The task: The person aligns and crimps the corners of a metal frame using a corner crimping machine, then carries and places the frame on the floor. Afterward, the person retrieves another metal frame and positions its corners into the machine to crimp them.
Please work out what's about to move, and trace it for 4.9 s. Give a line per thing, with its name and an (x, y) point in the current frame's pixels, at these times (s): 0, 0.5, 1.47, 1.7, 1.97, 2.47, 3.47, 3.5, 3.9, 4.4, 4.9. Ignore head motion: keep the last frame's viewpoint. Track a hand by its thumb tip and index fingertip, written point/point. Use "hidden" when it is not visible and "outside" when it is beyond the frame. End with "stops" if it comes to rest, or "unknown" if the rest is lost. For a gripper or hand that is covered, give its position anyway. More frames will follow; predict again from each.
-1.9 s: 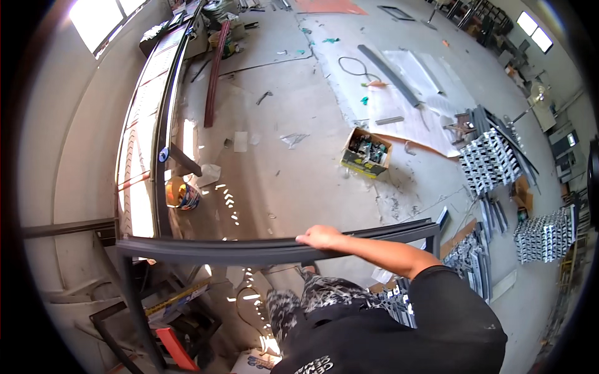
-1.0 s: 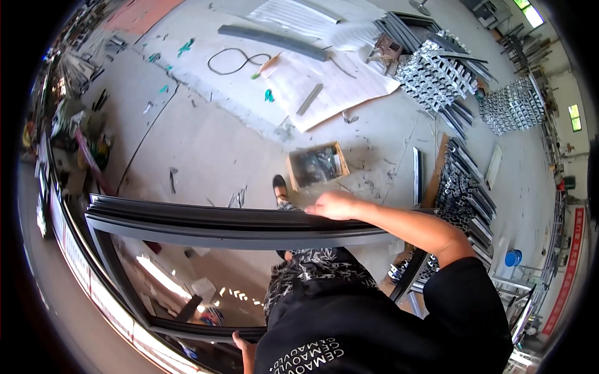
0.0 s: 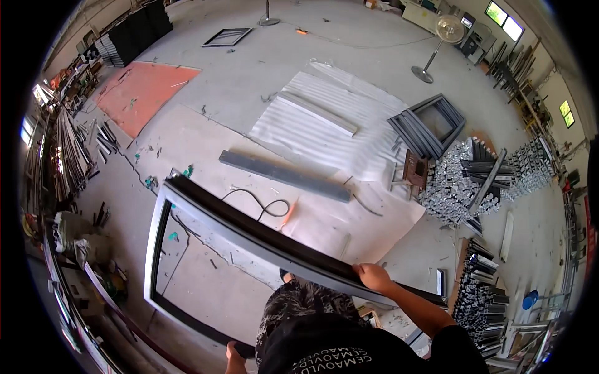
dark gray rectangular metal frame: (276, 285) (265, 226) (260, 184) (269, 179) (285, 171) (284, 167) (297, 155) (301, 157) (291, 162) stops
left hand: (241, 345)/(237, 343) (217, 266)/(216, 272) (252, 218)/(258, 226) (267, 196)/(273, 203) (292, 160)/(302, 166) (316, 143)/(324, 147) (320, 150)/(325, 152) (319, 145)/(323, 147) (317, 94)/(321, 96) (307, 81)/(315, 87) (322, 78)/(323, 83)
right hand: (354, 265)/(360, 274) (339, 172)/(344, 184) (261, 88)/(268, 92) (253, 88)/(261, 90) (253, 84)/(259, 86) (258, 87)/(266, 87) (275, 119)/(280, 115) (278, 117)/(283, 113) (295, 95)/(288, 101) (264, 103)/(259, 104) (336, 122)/(333, 122)

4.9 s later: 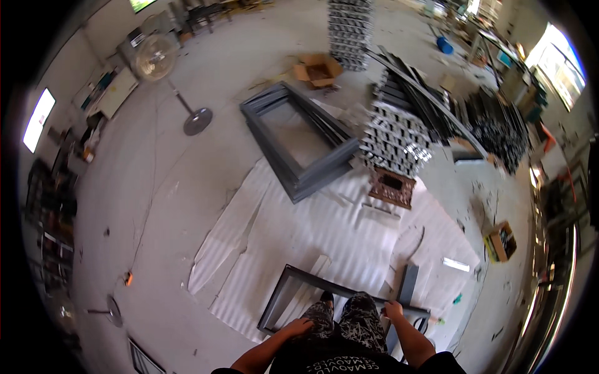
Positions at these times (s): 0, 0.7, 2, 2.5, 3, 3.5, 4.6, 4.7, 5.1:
dark gray rectangular metal frame: (299, 136) (299, 136) (294, 131) (281, 127) (272, 118) (265, 147) (300, 173) (305, 187) (347, 237)
left hand: (311, 328)/(312, 323) (307, 278)/(307, 284) (254, 179)/(243, 179) (244, 179)/(235, 177) (244, 168)/(238, 172) (251, 134)/(256, 132) (312, 135)/(312, 145) (319, 148)/(317, 158) (365, 218)/(357, 229)
right hand: (384, 303)/(382, 306) (369, 253)/(374, 255) (281, 163)/(289, 163) (261, 151)/(269, 152) (258, 127)/(266, 133) (248, 159)/(258, 171) (255, 219)/(251, 233) (246, 230)/(241, 242) (244, 261)/(235, 262)

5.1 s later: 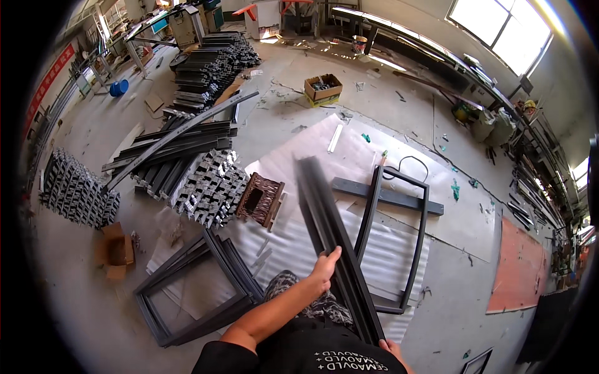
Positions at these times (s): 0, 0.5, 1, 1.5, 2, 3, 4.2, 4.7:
dark gray rectangular metal frame: (337, 257) (360, 197) (342, 106) (312, 57) (288, 9) outside (297, 0) (303, 5)
left hand: (340, 245)/(343, 251) (365, 186)/(363, 195) (344, 89)/(345, 99) (301, 43)/(304, 47) (247, 3)/(246, 8) outside outside outside
right hand: (380, 341)/(379, 349) (384, 293)/(382, 304) (379, 180)/(380, 192) (351, 76)/(357, 86) (314, 14)/(322, 20) (301, 1)/(303, 7) (289, 18)/(291, 21) (321, 16)/(328, 18)

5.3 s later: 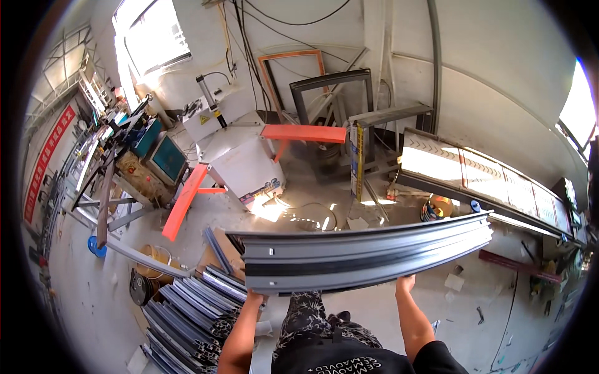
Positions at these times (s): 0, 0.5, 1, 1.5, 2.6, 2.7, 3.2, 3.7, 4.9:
dark gray rectangular metal frame: (346, 271) (317, 242) (273, 226) (264, 203) (264, 179) (264, 178) (258, 172) stops
left hand: (254, 269)/(258, 264) (245, 249)/(248, 249) (229, 271)/(237, 273) (238, 268)/(247, 268) (234, 247)/(245, 248) (235, 246)/(246, 246) (224, 231)/(234, 231) stops
right hand: (399, 270)/(407, 267) (370, 259)/(376, 255) (340, 217)/(346, 213) (317, 168)/(321, 160) (294, 141)/(298, 138) (294, 140)/(297, 136) (272, 138)/(276, 132) stops

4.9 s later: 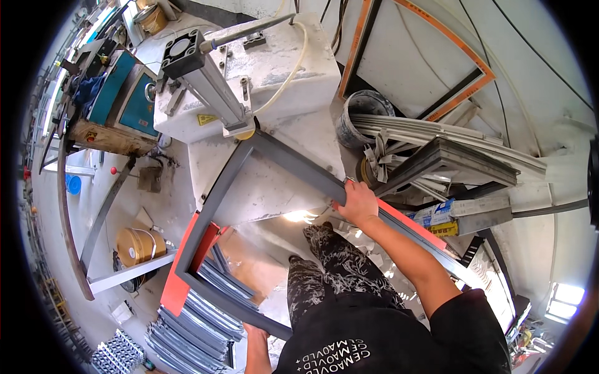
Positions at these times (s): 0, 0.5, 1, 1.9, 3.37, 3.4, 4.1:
left hand: (241, 310)/(252, 310) (237, 309)/(247, 307) (196, 226)/(193, 226) (207, 172)/(210, 183) stops

